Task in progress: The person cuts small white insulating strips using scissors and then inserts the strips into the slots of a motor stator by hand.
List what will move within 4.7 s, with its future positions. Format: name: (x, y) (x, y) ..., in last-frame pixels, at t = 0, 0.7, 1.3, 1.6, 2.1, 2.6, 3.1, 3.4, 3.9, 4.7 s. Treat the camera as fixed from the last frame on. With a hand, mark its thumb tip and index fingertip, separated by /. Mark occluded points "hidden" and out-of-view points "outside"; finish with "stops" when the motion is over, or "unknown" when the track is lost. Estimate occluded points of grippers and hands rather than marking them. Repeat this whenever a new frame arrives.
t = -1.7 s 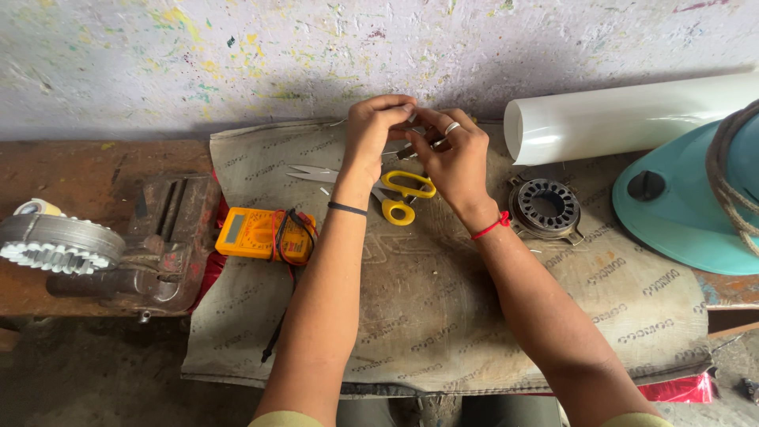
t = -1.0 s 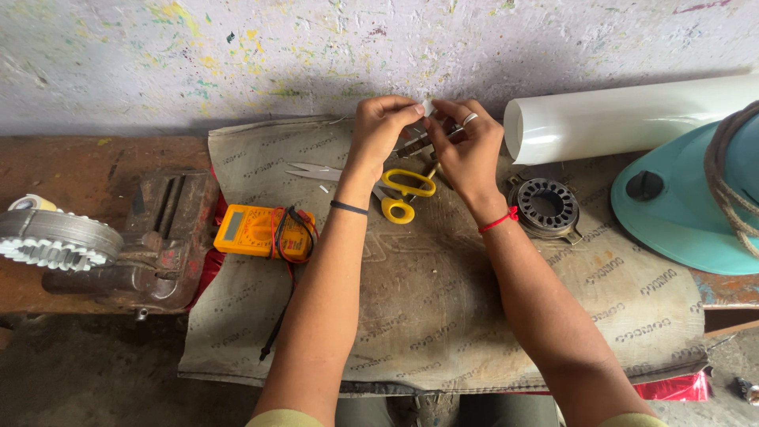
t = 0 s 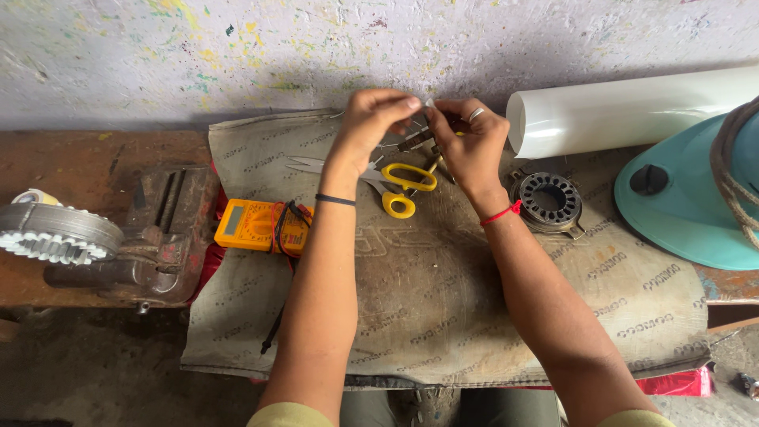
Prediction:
yellow-handled scissors: (372, 176) (372, 176) (372, 176) (372, 176) (365, 191) (363, 193) (360, 197) stops
small white insulating strip: (427, 102) (434, 104) (395, 133) (376, 159) hidden hidden hidden hidden hidden hidden
left hand: (413, 103)/(416, 103) (372, 152)/(379, 138) (372, 159)/(376, 149) (365, 173)/(364, 159) (362, 157)/(367, 152) (367, 161)/(371, 153) (364, 176)/(351, 157) (370, 173)/(364, 160) (371, 149)/(374, 146) (319, 106)/(323, 93)
right hand: (434, 109)/(439, 107) (434, 111)/(436, 117) (398, 140)/(401, 134) (388, 160)/(387, 153) (383, 218)/(379, 189) (384, 227)/(381, 189) (382, 232)/(392, 203) (382, 230)/(391, 204) (388, 237)/(382, 195) (389, 238)/(378, 200)

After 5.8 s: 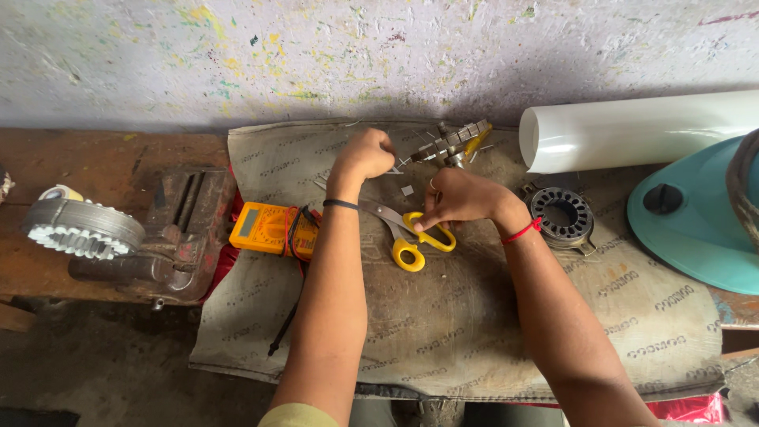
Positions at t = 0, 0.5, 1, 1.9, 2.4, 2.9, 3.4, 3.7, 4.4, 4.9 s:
yellow-handled scissors: (388, 215) (385, 214) (385, 212) (372, 183) (412, 131) (393, 130) (397, 124) stops
small white insulating strip: hidden (383, 182) (382, 128) (348, 70) (351, 78) (364, 76) (370, 69) hidden hidden hidden
left hand: (386, 160)/(393, 153) (387, 172)/(392, 161) (382, 132)/(389, 114) (347, 82)/(341, 69) (343, 77)/(333, 68) (357, 87)/(350, 71) (368, 89)/(366, 71) (374, 80)/(379, 75) stops
right hand: (419, 230)/(440, 222) (406, 218)/(415, 202) (413, 242)/(395, 197) (399, 174)/(387, 168) (398, 159)/(392, 156) (374, 186)/(401, 150) (374, 181)/(407, 145) (375, 178)/(409, 142) stops

